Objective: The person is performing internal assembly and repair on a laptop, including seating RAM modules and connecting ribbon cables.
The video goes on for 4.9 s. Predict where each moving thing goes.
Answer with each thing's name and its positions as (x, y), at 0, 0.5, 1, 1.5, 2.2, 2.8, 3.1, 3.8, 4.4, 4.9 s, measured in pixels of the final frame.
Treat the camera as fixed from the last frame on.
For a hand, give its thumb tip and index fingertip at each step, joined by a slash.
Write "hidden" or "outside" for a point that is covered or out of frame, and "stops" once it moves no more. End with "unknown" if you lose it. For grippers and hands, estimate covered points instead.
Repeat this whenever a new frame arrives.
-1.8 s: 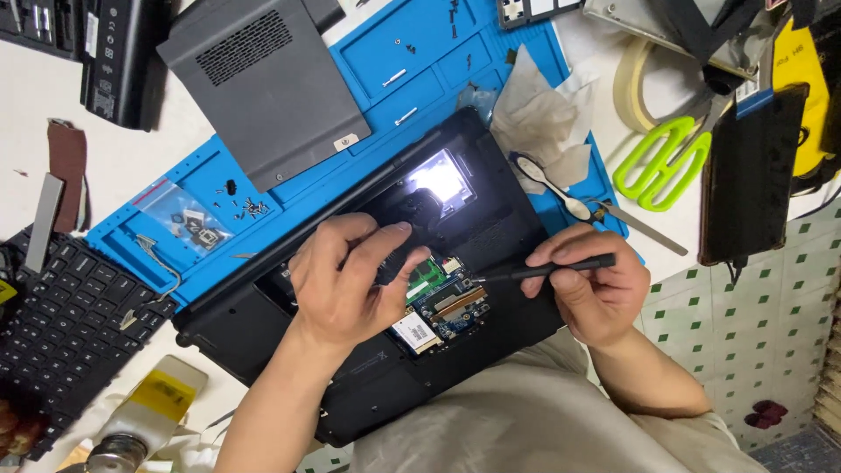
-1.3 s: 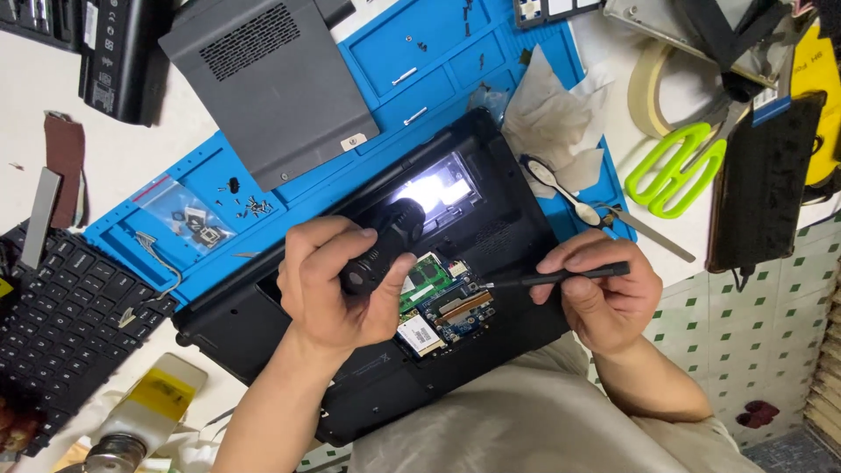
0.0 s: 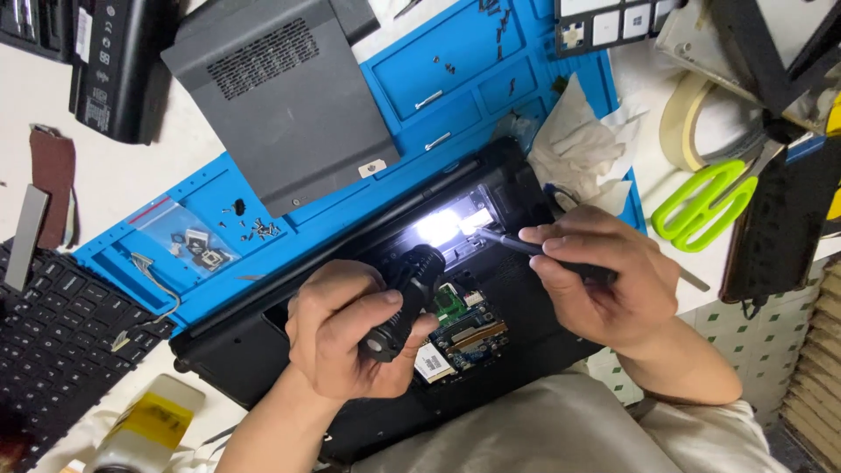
small black flashlight: (405, 301) (420, 294) (421, 295) (422, 296) (337, 335) (261, 378) (275, 380) (272, 386) (266, 395) (277, 400)
black precision screwdriver: (547, 255) (539, 276) (513, 253) (504, 245) (589, 284) (495, 275) (439, 299) (411, 294) (382, 314) (375, 309)
left hand: (428, 323)/(392, 297) (442, 321)/(411, 297) (442, 319)/(413, 298) (441, 320)/(410, 302) (357, 374)/(308, 324) (273, 407)/(234, 370) (289, 414)/(249, 377) (287, 412)/(249, 381) (287, 415)/(245, 379) (295, 420)/(257, 383)
right hand: (537, 259)/(555, 246) (519, 285)/(534, 273) (508, 293)/(518, 287) (502, 294)/(526, 290) (595, 309)/(608, 292) (506, 266)/(548, 240) (445, 296)/(466, 302) (405, 300)/(421, 297) (392, 320)/(394, 330) (373, 297)/(425, 303)

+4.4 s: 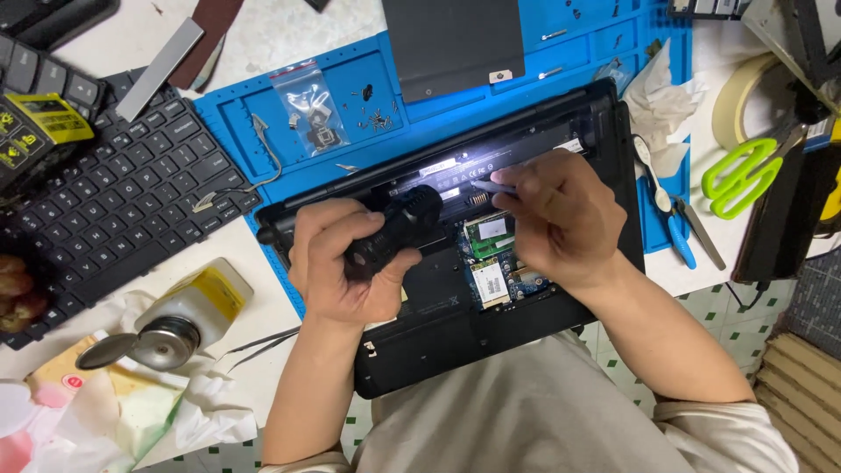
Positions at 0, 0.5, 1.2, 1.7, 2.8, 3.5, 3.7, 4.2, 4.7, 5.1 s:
small black flashlight: (396, 231) (401, 241) (393, 240) (389, 241) (289, 412) (284, 406) (345, 354) (366, 253) (371, 257) (375, 257)
black precision screwdriver: (499, 189) (486, 191) (478, 188) (476, 193) (513, 162) hidden hidden hidden hidden hidden
left hand: (415, 250)/(376, 216) (416, 262)/(383, 224) (413, 257)/(379, 226) (408, 262)/(375, 226) (310, 439)/(265, 403) (297, 427)/(257, 418) (368, 368)/(324, 351) (376, 259)/(347, 244) (387, 278)/(359, 254) (391, 277)/(357, 254)
right hand: (502, 200)/(513, 200) (491, 176)/(536, 189) (522, 182)/(540, 203) (514, 181)/(553, 215) (534, 144)/(550, 140) (494, 195)/(529, 195) (528, 204)/(529, 208) (538, 171)/(534, 196) (497, 196)/(513, 209) (494, 173)/(532, 212)

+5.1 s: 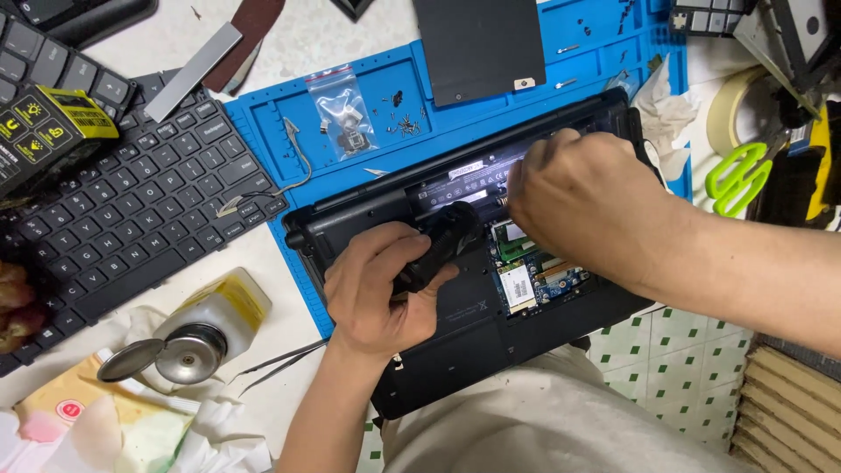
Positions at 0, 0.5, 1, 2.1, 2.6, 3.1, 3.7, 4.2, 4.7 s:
black precision screwdriver: hidden hidden hidden hidden (509, 184) (613, 106) (608, 38) stops
right hand: (537, 168)/(575, 204) (554, 168)/(580, 204) (541, 177)/(574, 208) (552, 170)/(558, 199) (564, 167)/(558, 189) (628, 117)/(651, 102) (637, 54)/(604, 27) (637, 55)/(595, 17) (616, 42)/(617, 41)

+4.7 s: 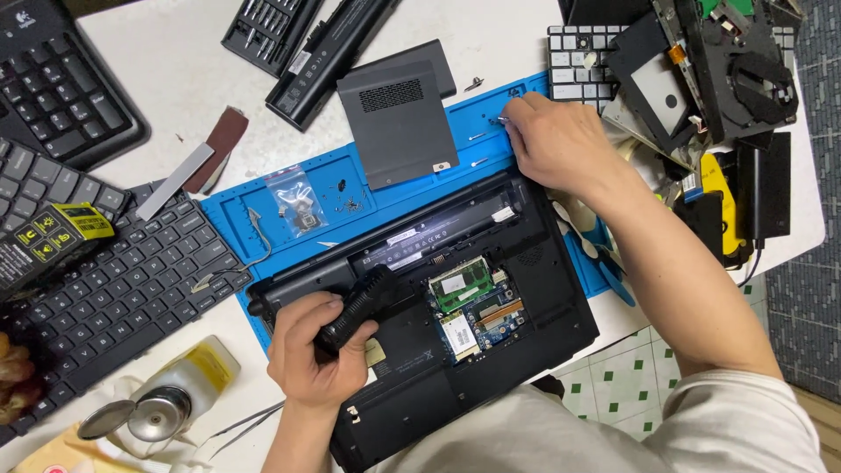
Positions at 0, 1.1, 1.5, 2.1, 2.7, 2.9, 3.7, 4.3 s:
small black flashlight: (357, 309) (355, 310) (358, 309) (355, 325) (358, 342) (357, 358) (355, 359) (357, 329)
black precision screwdriver: (505, 122) (533, 114) (520, 118) (501, 124) (503, 113) (500, 118) stops
left hand: (372, 324)/(335, 306) (373, 324)/(336, 308) (373, 324)/(337, 307) (370, 335)/(333, 329) (338, 361)/(333, 344) (324, 380)/(328, 367) (322, 378)/(327, 364) (366, 349)/(328, 337)
right hand: (513, 124)/(516, 122) (531, 116)/(530, 112) (529, 127)/(512, 110) (548, 114)/(512, 115) (557, 101)/(519, 102) (552, 110)/(517, 110) (534, 117)/(519, 119) (542, 128)/(504, 107)

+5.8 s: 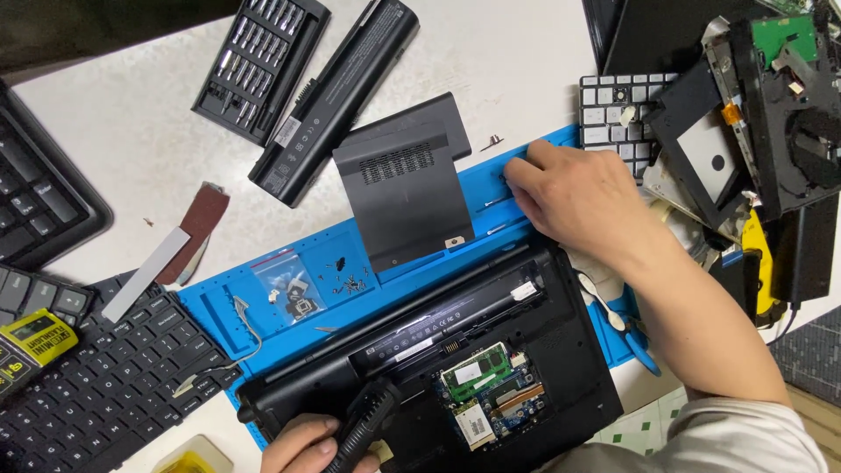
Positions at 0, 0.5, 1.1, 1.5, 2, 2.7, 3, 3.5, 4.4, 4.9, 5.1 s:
small black flashlight: (364, 423) (345, 429) outside (328, 451) (330, 451) (357, 462) outside outside (336, 468) (339, 466) (342, 472)
black precision screwdriver: hidden hidden hidden (512, 341) (542, 403) (578, 350) (563, 343) (496, 382) (494, 348) (472, 368) (467, 369)
left hand: (371, 440)/(332, 442) (359, 440)/(316, 440) outside (353, 469)/(292, 465) outside outside outside outside outside outside outside
right hand: (519, 180)/(533, 182) (558, 185)/(542, 172) (532, 322)/(537, 304) (517, 377)/(493, 379) (541, 418)/(515, 391) (530, 352)/(537, 332) (577, 356)/(554, 332) (485, 398)/(478, 378) (479, 356)/(481, 336) (466, 386)/(462, 359) (458, 386)/(459, 362)

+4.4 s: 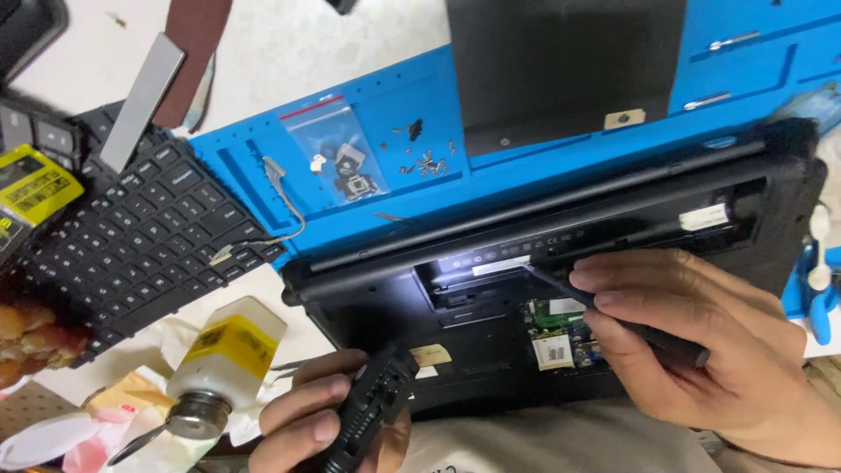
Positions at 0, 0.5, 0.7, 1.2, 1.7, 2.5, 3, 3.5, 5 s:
small black flashlight: (372, 409) (376, 408) (379, 416) (390, 413) (412, 409) (462, 363) (445, 359) (441, 357) (653, 348)
black precision screwdriver: (618, 317) (571, 332) (564, 332) (743, 363) outside outside (827, 306) (813, 309) (823, 312)
left hand: (370, 427)/(325, 427) (369, 429)/(331, 427) (362, 450)/(338, 434) (393, 454)/outside (437, 433)/(362, 462) (429, 387)/(445, 362) (405, 381)/(424, 355) (406, 395)/(420, 352) (657, 393)/(625, 377)
right hand: (588, 319)/(600, 293) (554, 349)/(561, 317) (543, 346)/(554, 321) (728, 366)/(743, 343) outside outside (790, 305)/(810, 283) (779, 309)/(802, 289) (815, 294)/(794, 285)

